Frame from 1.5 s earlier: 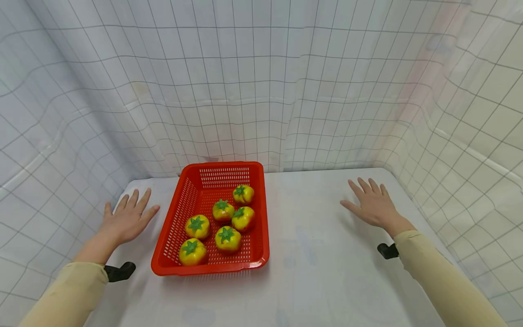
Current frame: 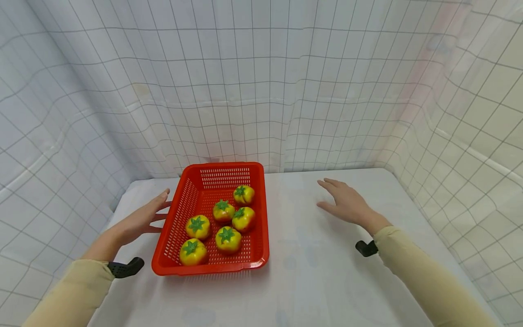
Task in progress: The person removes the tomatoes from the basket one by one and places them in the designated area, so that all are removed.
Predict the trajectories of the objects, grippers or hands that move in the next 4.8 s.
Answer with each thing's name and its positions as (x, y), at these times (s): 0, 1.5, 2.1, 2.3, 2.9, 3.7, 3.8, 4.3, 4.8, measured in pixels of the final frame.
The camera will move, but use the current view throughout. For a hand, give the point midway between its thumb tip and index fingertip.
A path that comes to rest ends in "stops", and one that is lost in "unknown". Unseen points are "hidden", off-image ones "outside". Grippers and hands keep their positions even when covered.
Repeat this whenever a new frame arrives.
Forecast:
right hand: (310, 192) (243, 193) (229, 202) (228, 206) (231, 215) (233, 220) (233, 220) (233, 220) (230, 213)

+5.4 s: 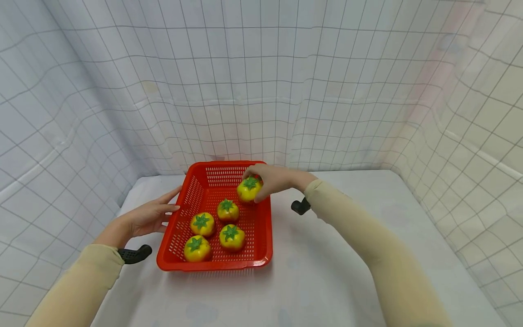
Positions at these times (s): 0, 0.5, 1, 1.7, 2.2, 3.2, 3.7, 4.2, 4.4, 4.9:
yellow-red tomato with green stem: (250, 190) (270, 177) (292, 178) (316, 189) (323, 198) (321, 208) stops
right hand: (242, 191) (261, 179) (282, 180) (306, 191) (313, 199) (311, 209) (310, 209) (309, 207) stops

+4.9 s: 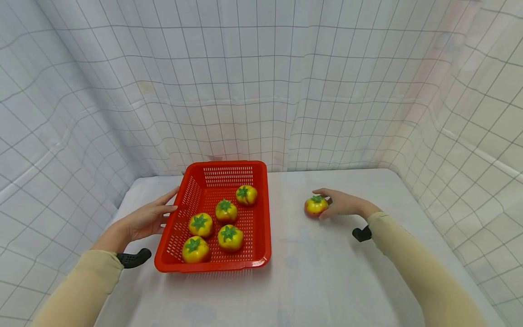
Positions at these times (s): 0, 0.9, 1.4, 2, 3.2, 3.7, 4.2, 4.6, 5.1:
right hand: (307, 205) (316, 195) (318, 192) (311, 191) (281, 192) (265, 193) (248, 197) (236, 204) (228, 217)

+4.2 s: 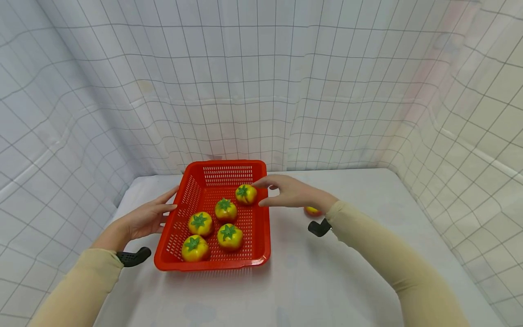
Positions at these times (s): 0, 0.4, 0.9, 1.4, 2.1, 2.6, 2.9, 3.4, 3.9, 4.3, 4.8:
yellow-red tomato with green stem: (230, 237) (230, 237) (230, 237) (230, 237) (230, 237) (230, 237) (230, 239) (232, 244) stops
right hand: (247, 196) (236, 204) (227, 216) (225, 225) (221, 232) (221, 236) (222, 238) (223, 243) (223, 248) stops

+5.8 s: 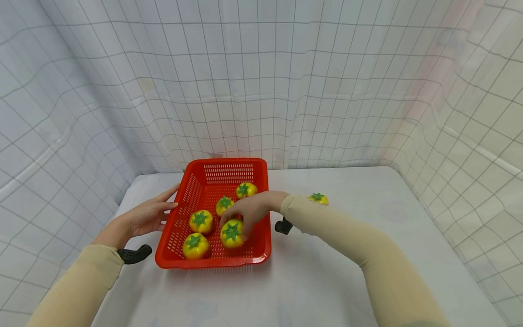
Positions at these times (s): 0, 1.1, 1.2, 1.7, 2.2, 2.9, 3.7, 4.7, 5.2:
yellow-red tomato with green stem: (233, 233) (267, 188) (272, 186) (291, 182) (307, 180) (334, 182) (347, 197) (350, 204) (349, 205)
right hand: (224, 233) (259, 188) (263, 186) (282, 181) (298, 179) (326, 181) (339, 196) (342, 204) (341, 203)

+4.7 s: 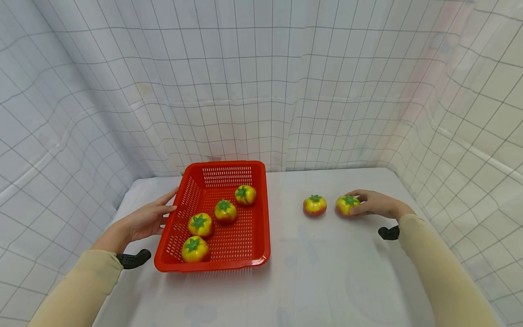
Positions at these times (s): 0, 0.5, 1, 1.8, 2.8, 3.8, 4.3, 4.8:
right hand: (340, 205) (339, 204) (339, 204) (339, 204) (341, 206) (358, 198) (353, 185) (329, 184)

